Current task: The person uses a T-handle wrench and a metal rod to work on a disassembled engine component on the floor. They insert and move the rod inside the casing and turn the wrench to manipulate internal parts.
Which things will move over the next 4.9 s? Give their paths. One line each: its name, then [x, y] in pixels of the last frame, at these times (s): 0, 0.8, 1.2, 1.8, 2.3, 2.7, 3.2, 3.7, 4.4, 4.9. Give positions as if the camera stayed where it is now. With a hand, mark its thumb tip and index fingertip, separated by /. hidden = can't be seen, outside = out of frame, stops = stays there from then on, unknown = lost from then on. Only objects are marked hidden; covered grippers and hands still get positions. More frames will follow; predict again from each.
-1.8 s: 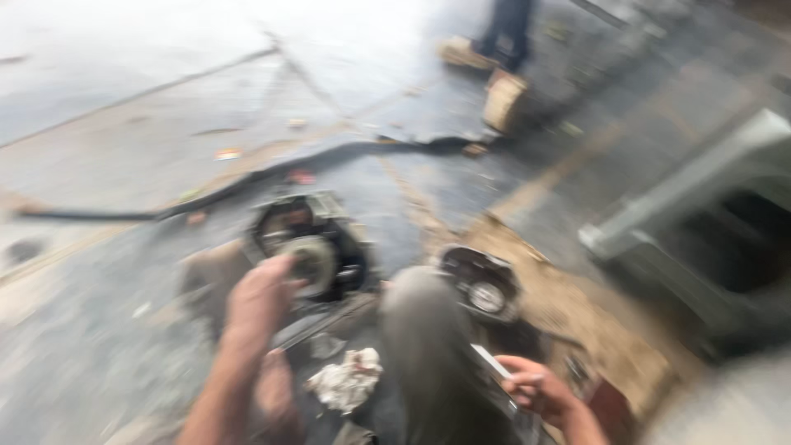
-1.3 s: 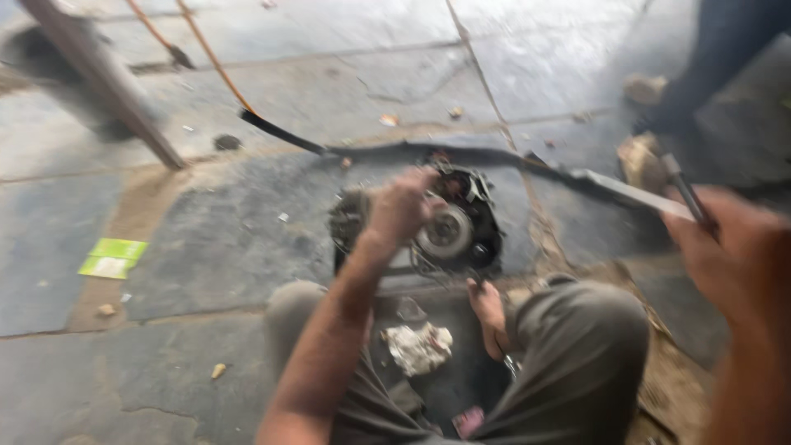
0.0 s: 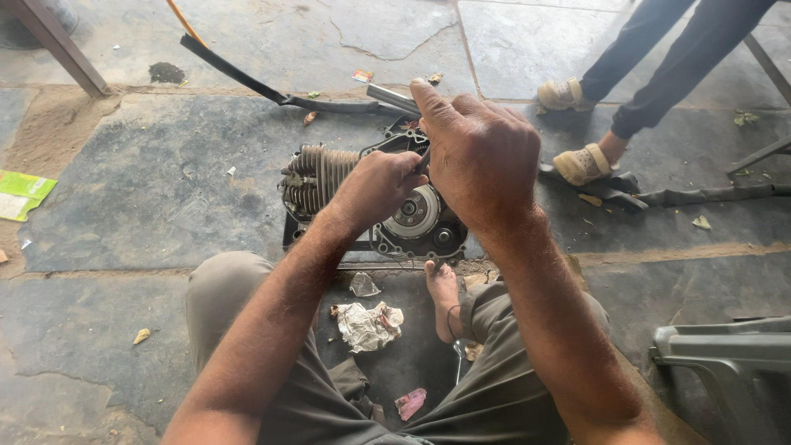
metal T-handle wrench: [423, 111] [413, 95] [406, 130] [372, 155] [369, 157] [381, 154] [404, 124] [410, 147] [410, 169] [408, 190]
left hand: [427, 179]/[416, 176] [421, 170]/[414, 168] [415, 181]/[410, 177] [411, 182]/[419, 167] [403, 183]/[408, 163] [404, 190]/[412, 173] [412, 181]/[400, 159] [413, 190]/[405, 183] [407, 204]/[410, 211] [414, 206]/[429, 206]
right hand: [421, 111]/[417, 84] [413, 111]/[421, 102] [405, 131]/[407, 130] [357, 124]/[367, 148] [333, 161]/[362, 179] [391, 154]/[361, 144] [418, 126]/[393, 145] [390, 171]/[390, 164] [395, 192]/[413, 187] [332, 237]/[367, 197]

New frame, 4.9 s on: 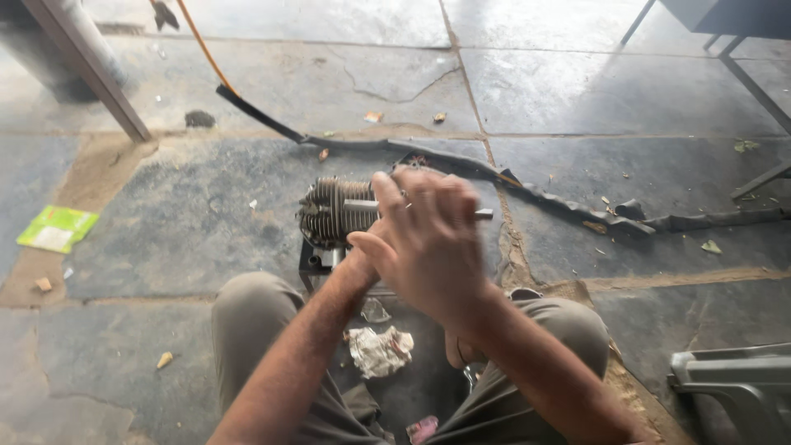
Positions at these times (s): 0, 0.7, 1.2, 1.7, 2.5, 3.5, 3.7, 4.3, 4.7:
metal T-handle wrench: [414, 211] [369, 265] [401, 261] [406, 221] [443, 176] [416, 206] [406, 201] [401, 192] [403, 223]
left hand: [421, 226]/[436, 227] [394, 243]/[411, 241] [423, 248]/[423, 240] [415, 247]/[414, 249] [435, 219]/[431, 222] [382, 196]/[420, 209] [357, 208]/[412, 206] [428, 224]/[435, 195] [422, 235]/[418, 231]
right hand: [346, 251]/[376, 217] [335, 294]/[356, 281] [393, 215]/[389, 246] [403, 232]/[401, 223] [417, 191]/[428, 191] [349, 248]/[383, 183] [355, 254]/[398, 202] [404, 221]/[393, 189] [425, 178]/[409, 212]

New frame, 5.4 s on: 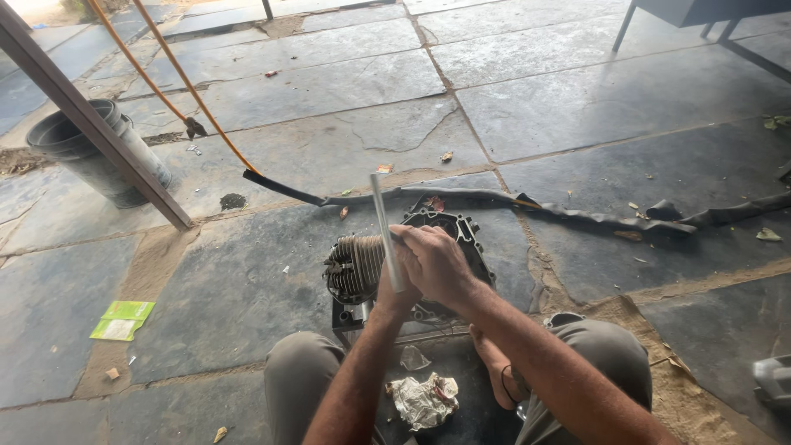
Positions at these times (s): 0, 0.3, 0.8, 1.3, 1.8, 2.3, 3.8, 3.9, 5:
metal T-handle wrench: [388, 234] [401, 225] [418, 210] [416, 229] [428, 233] [407, 224] [408, 255] [412, 253] [398, 214]
left hand: [427, 253]/[425, 252] [425, 256]/[425, 252] [431, 257]/[434, 251] [426, 256]/[429, 261] [432, 264]/[431, 256] [429, 261]/[423, 260] [436, 266]/[433, 243] [435, 268]/[433, 253] [406, 254]/[409, 247]
right hand: [395, 244]/[391, 229] [403, 240]/[400, 231] [406, 234]/[416, 230] [400, 250]/[417, 243] [359, 260]/[390, 242] [415, 242]/[387, 214] [404, 213]/[393, 267] [407, 209]/[395, 263] [384, 230]/[391, 226]

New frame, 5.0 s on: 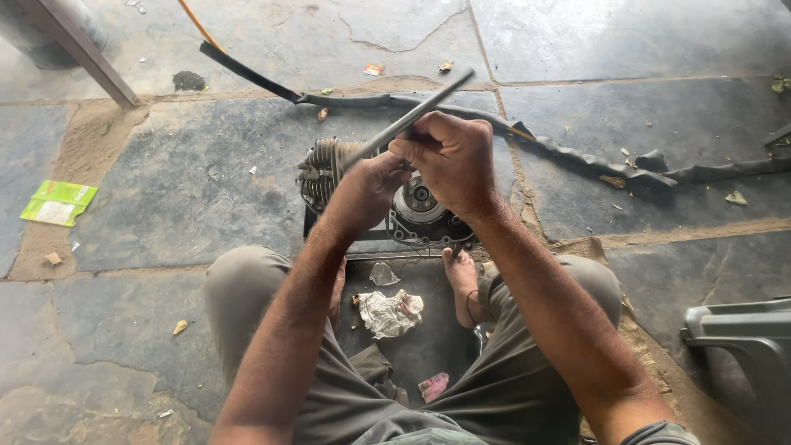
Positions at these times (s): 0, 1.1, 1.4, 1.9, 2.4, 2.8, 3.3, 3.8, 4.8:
metal T-handle wrench: [409, 121] [341, 149] [337, 181] [352, 183] [347, 171] [372, 135] [375, 159] [386, 157] [376, 165]
left hand: [409, 172]/[414, 164] [385, 173]/[381, 146] [380, 183]/[373, 156] [392, 198]/[391, 190] [396, 193]/[389, 185] [410, 189]/[398, 195] [404, 196]/[400, 203] [409, 196]/[403, 202] [409, 196]/[405, 195]
right hand: [393, 138]/[401, 134] [306, 169]/[323, 148] [301, 194]/[288, 175] [347, 144]/[351, 193] [357, 185]/[358, 178] [376, 167]/[376, 161] [382, 182]/[396, 174] [385, 180]/[399, 172] [437, 153]/[440, 149]

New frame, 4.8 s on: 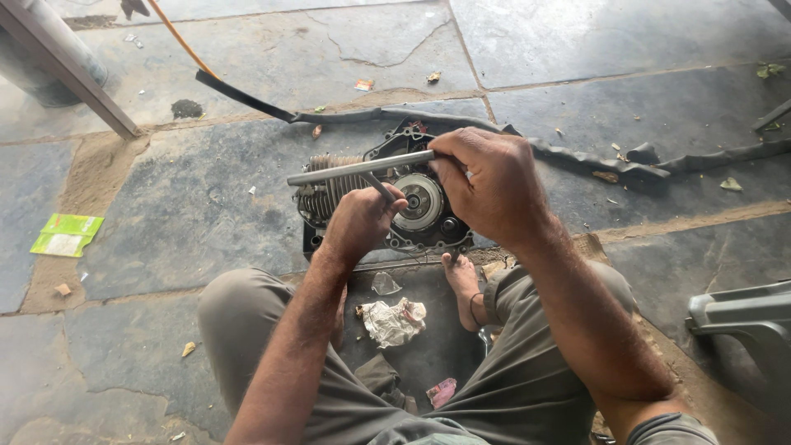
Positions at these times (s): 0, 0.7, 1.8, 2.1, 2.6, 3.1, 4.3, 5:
metal T-handle wrench: [368, 173] [362, 228] [349, 192] [361, 214] [359, 210] [397, 177] [370, 250] [420, 141]
left hand: [404, 201]/[400, 200] [394, 209]/[392, 200] [402, 208]/[400, 202] [407, 208]/[402, 195] [412, 210]/[412, 205] [420, 204]/[411, 207] [413, 208]/[423, 212] [438, 189]/[417, 192]
right hand: [425, 158]/[427, 153] [325, 264]/[367, 214] [371, 183]/[348, 182] [340, 166]/[344, 207] [360, 159]/[364, 190] [400, 144]/[367, 158] [368, 207]/[359, 252] [394, 168]/[391, 164]

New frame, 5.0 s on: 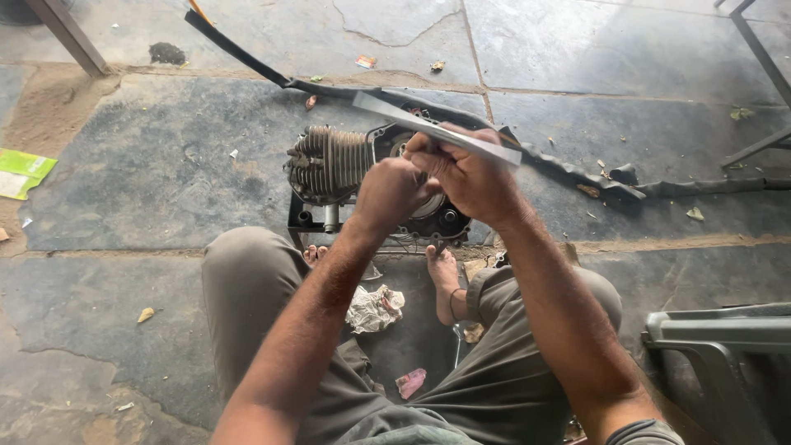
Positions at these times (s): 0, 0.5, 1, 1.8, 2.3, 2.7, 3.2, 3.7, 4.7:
metal T-handle wrench: [436, 133] [441, 121] [436, 125] [431, 124] [434, 110] [445, 126] [421, 138] [446, 109] [414, 121]
left hand: [441, 186]/[420, 186] [431, 168]/[422, 171] [434, 169]/[429, 167] [434, 165]/[430, 164] [434, 164]/[430, 166] [433, 171]/[430, 172] [425, 175]/[420, 177] [431, 166]/[417, 165] [420, 168]/[410, 175]
right hand: [411, 156]/[408, 151] [414, 134]/[426, 135] [433, 141]/[424, 124] [430, 151]/[416, 118] [437, 133]/[422, 106] [464, 99]/[429, 131] [405, 151]/[401, 126] [422, 125]/[426, 120] [394, 138]/[400, 122]

